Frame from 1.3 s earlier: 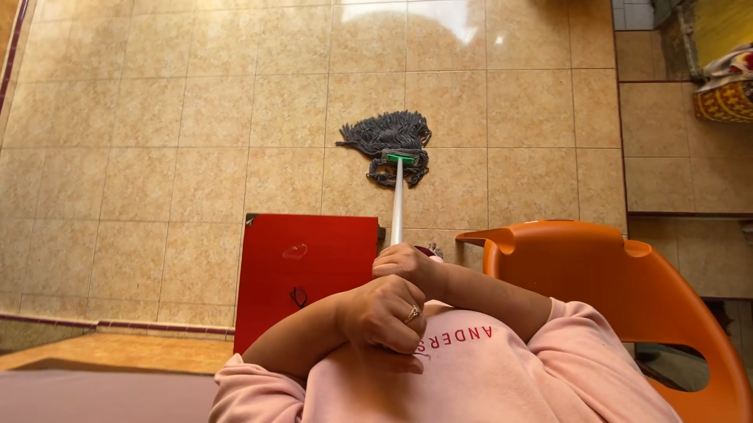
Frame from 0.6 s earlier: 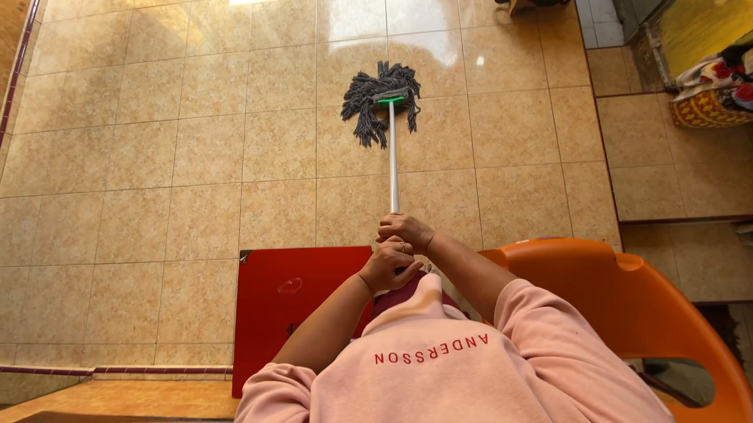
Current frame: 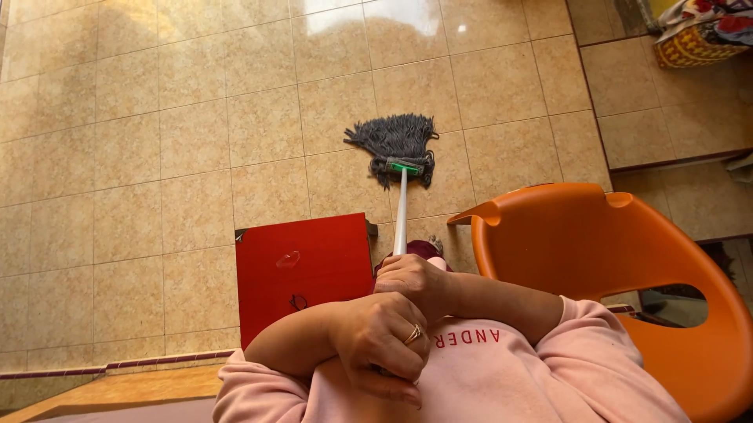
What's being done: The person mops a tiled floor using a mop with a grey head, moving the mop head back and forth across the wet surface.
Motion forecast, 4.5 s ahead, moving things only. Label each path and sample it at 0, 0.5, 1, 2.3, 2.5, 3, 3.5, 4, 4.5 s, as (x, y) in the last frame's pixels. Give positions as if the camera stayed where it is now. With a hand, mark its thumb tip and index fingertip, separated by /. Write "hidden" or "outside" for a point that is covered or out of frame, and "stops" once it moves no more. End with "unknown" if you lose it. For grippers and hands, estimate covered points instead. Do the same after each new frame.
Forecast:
mop with grey head and silver handle: (404, 197) (412, 106) (417, 104) (330, 45) (308, 41) (303, 14) outside (279, 1) outside
left hand: (419, 403)/(391, 373) (442, 233)/(426, 235) (443, 235)/(425, 242) (394, 163)/(371, 170) (386, 159)/(362, 161) (379, 105)/(374, 113) (435, 46)/(413, 62) (363, 60)/(358, 70) (396, 30)/(389, 41)
right hand: (385, 317)/(388, 300) (398, 200)/(409, 199) (395, 209)/(407, 207) (359, 165)/(361, 149) (350, 162)/(352, 147) (355, 121)/(354, 116) (390, 100)/(381, 92) (344, 96)/(341, 90) (367, 66)/(361, 66)

